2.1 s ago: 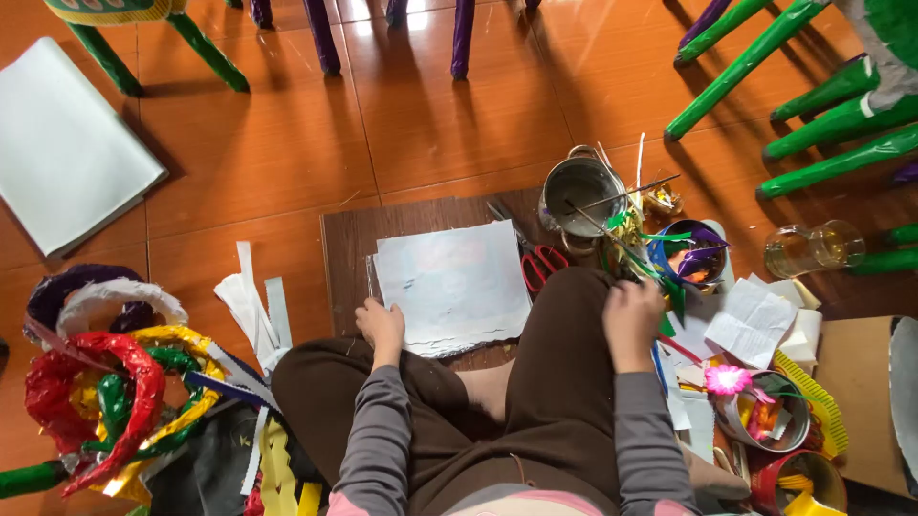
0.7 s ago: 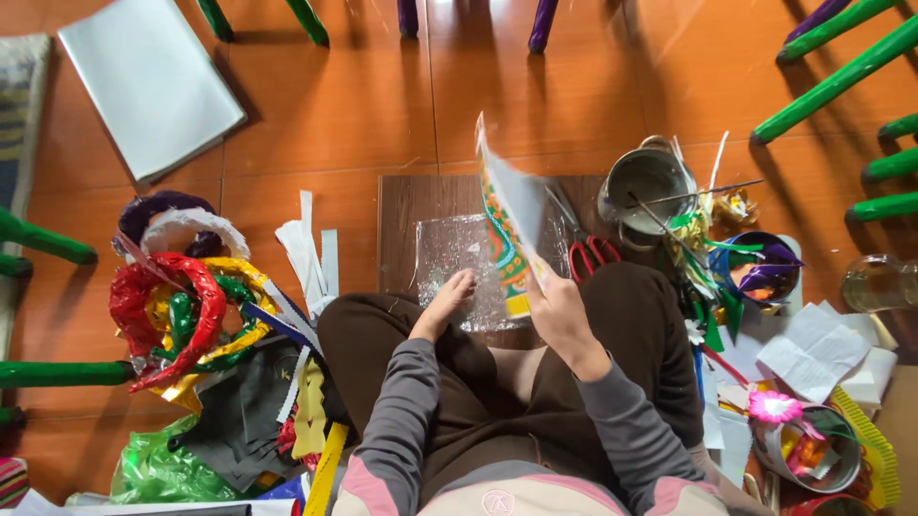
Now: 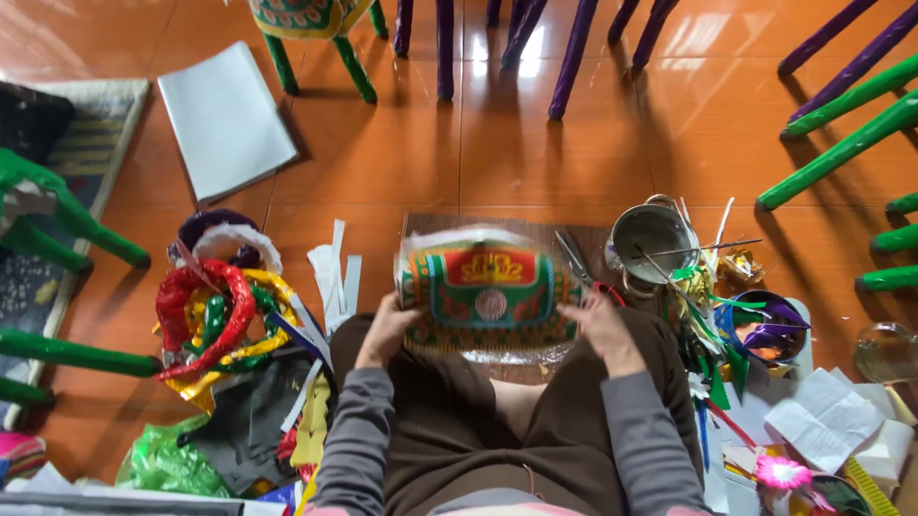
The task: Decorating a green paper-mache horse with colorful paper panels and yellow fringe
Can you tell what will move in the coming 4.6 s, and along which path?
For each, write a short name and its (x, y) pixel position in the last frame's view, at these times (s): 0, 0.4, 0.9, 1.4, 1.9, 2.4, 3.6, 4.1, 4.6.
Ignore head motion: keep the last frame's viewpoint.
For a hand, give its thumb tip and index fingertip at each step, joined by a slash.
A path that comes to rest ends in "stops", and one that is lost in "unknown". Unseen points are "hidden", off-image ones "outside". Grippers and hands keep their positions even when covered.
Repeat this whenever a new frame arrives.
stack of colorful printed paper panels: (488, 294) (504, 293) (510, 294) (515, 313) (503, 282) (503, 345) (476, 388) (486, 372) (475, 352)
left hand: (434, 313)/(429, 301) (453, 304)/(448, 304) (453, 293)/(452, 296) (440, 292)/(443, 291) (447, 298)/(455, 283) (455, 298)/(461, 291) (457, 353)/(469, 342) (428, 350)/(433, 361) (398, 348)/(406, 344)
right hand: (545, 309)/(550, 293) (550, 297)/(554, 284) (565, 279)/(574, 262) (577, 285)/(585, 272) (565, 289)/(560, 279) (571, 326)/(565, 302) (470, 330)/(470, 329) (692, 331)/(694, 321) (595, 309)/(569, 287)

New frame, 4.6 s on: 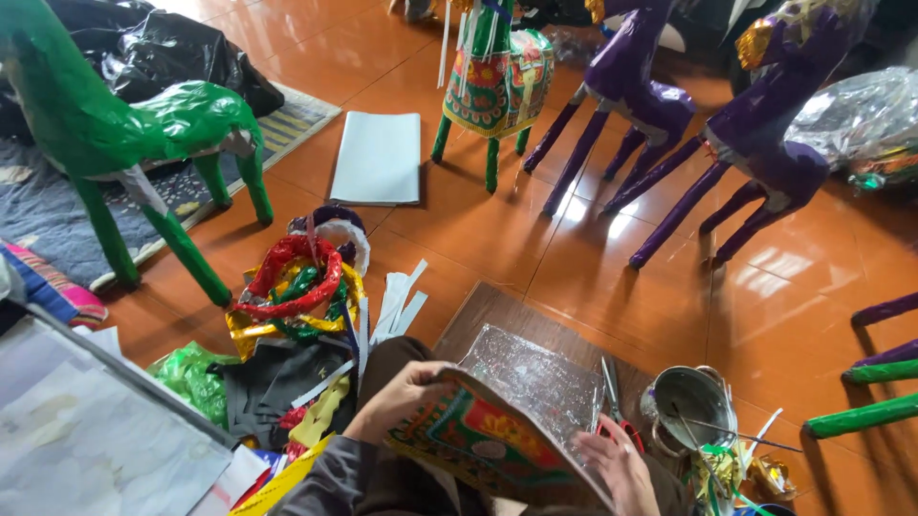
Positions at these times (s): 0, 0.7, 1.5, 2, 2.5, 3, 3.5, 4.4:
stack of colorful printed paper panels: (491, 441) (524, 417) (527, 409) (532, 415) (529, 404) stops
green paper-mache horse: (129, 126) (129, 126) (129, 126) (129, 126) (129, 126) (129, 126) (140, 125) (238, 113)
left hand: (455, 386)/(461, 387) (485, 389)/(485, 372) (467, 372)/(476, 366) (471, 384)/(475, 380) (442, 424)/(444, 405) (197, 321)/(183, 311) (165, 191)/(114, 204) (242, 93)/(239, 91)
right hand: (630, 452)/(607, 422) (578, 429)/(581, 428) (548, 421)/(556, 404) (533, 418)/(532, 416) (358, 393)/(349, 355) (353, 421)/(356, 423) (361, 398)/(366, 409) (380, 389)/(379, 384)

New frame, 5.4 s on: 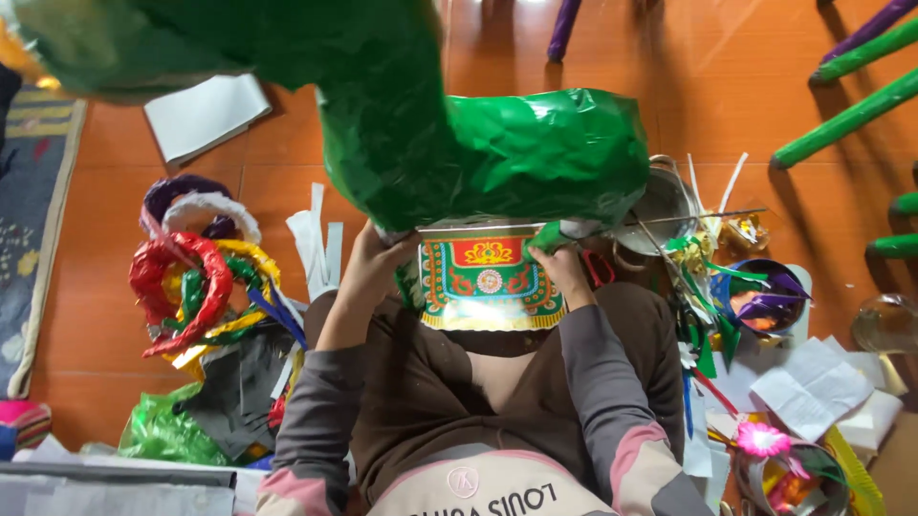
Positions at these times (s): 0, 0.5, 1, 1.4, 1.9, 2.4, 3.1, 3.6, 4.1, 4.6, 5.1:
green paper-mache horse: (452, 151) (448, 129) (457, 133) (467, 119) stops
glue brush stick: (654, 244) (660, 227) (667, 254) (453, 115) (378, 110) (411, 85) (575, 216) (632, 201) (469, 241) (483, 232) (521, 230)
left hand: (430, 235)/(412, 213) (427, 219)/(410, 201) (427, 214)/(418, 192) (437, 212)/(411, 184) (435, 214)/(407, 201) (435, 215)/(405, 195) (439, 207)/(416, 189) stops
right hand: (525, 249)/(533, 241) (670, 255)/(665, 248) (674, 249)/(675, 230) (508, 223)/(495, 189) (455, 207)/(436, 174) (470, 185)/(455, 152) (558, 259)/(555, 250) (605, 242)/(602, 240) (465, 275)/(463, 273) (497, 267)/(484, 258) (524, 258)/(525, 250)

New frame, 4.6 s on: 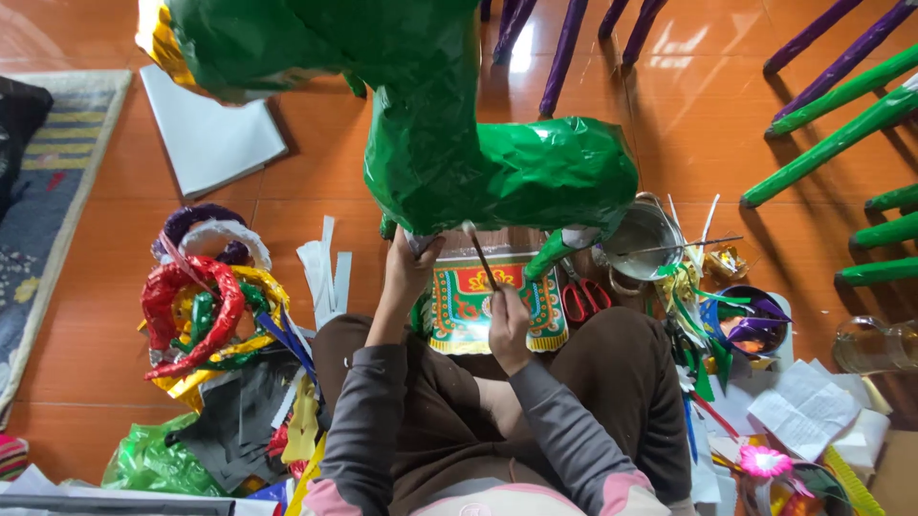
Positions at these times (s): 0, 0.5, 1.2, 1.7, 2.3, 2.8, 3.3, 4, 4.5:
green paper-mache horse: (470, 169) (468, 166) (463, 166) (461, 133) (466, 146) (482, 174) stops
glue brush stick: (483, 261) (518, 261) (605, 262) hidden hidden hidden hidden hidden hidden
left hand: (443, 235)/(421, 221) (445, 238)/(423, 222) (435, 239)/(419, 224) (430, 231)/(409, 208) (409, 258)/(381, 233) (474, 368)/(471, 347) (482, 371)/(472, 360) stops
right hand: (497, 293)/(485, 285) (520, 287)/(521, 280) (604, 264)/(602, 259) (561, 220)/(566, 203) (613, 262)/(618, 261) (640, 334)/(631, 321) (526, 322)/(512, 308) (537, 362)/(536, 368) (526, 335)/(527, 343)

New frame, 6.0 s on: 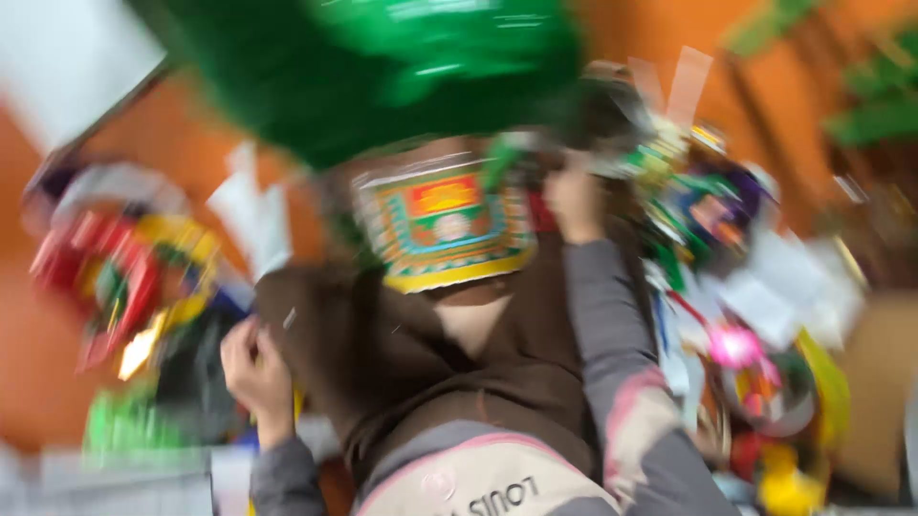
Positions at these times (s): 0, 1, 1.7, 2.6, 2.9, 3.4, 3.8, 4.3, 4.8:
yellow scalloped paper cutout: hidden hidden hidden (329, 325) (334, 324) (423, 268) (453, 226) (466, 241) (464, 243)
bunch of yellow scalloped paper cutouts: hidden (233, 355) (301, 310) (310, 308) (316, 302) (246, 364) (251, 376) stops
left hand: (258, 332)/(255, 320) (228, 381)/(223, 385) (316, 325)/(324, 314) (328, 335)/(323, 317) (326, 331)/(325, 317) (263, 349)/(247, 337) (446, 234)/(447, 211) (459, 231)/(457, 205) (459, 232)/(462, 202)
right hand: (557, 173)/(561, 153) (447, 260)/(449, 262) (325, 355)/(325, 340) (332, 341)/(327, 337) (330, 345)/(337, 334) (433, 279)/(433, 255) (457, 243)/(465, 237) (461, 250)/(474, 244) (461, 278)/(458, 257)

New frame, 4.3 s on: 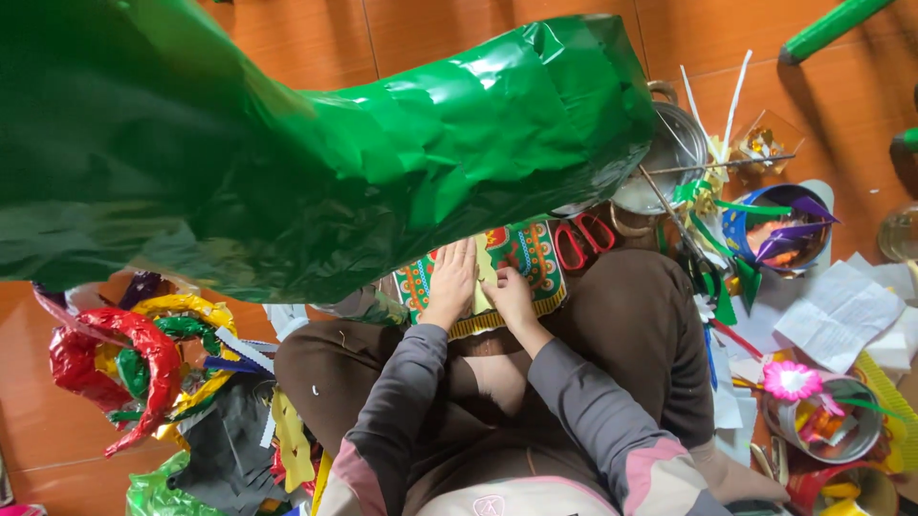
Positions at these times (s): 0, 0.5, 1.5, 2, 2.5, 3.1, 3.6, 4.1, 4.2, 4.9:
yellow scalloped paper cutout: (483, 272) (482, 279) (462, 258) (459, 256) (455, 257) (466, 360) (454, 355) (484, 278) (478, 264) (475, 253)
colorful paper panel with yellow fringe: hidden hidden (464, 262) (458, 266) (460, 265) (480, 351) (446, 346) (469, 260) (463, 247) (468, 239)
left hand: (476, 266)/(472, 238) (477, 271)/(477, 238) (427, 339)/(426, 327) (394, 346)/(397, 336) (394, 349)/(400, 339) (405, 360)/(399, 337) (360, 351)/(373, 351) (308, 307)/(327, 306) (303, 300)/(318, 301) (307, 289)/(296, 304)
right hand: (479, 284)/(491, 274) (482, 317)/(477, 295) (469, 308)/(476, 305) (445, 312)/(448, 313) (449, 306)/(443, 299) (466, 431)/(447, 432) (534, 339)/(506, 318) (624, 170)/(620, 170) (616, 156)/(615, 158) (621, 157)/(624, 168)

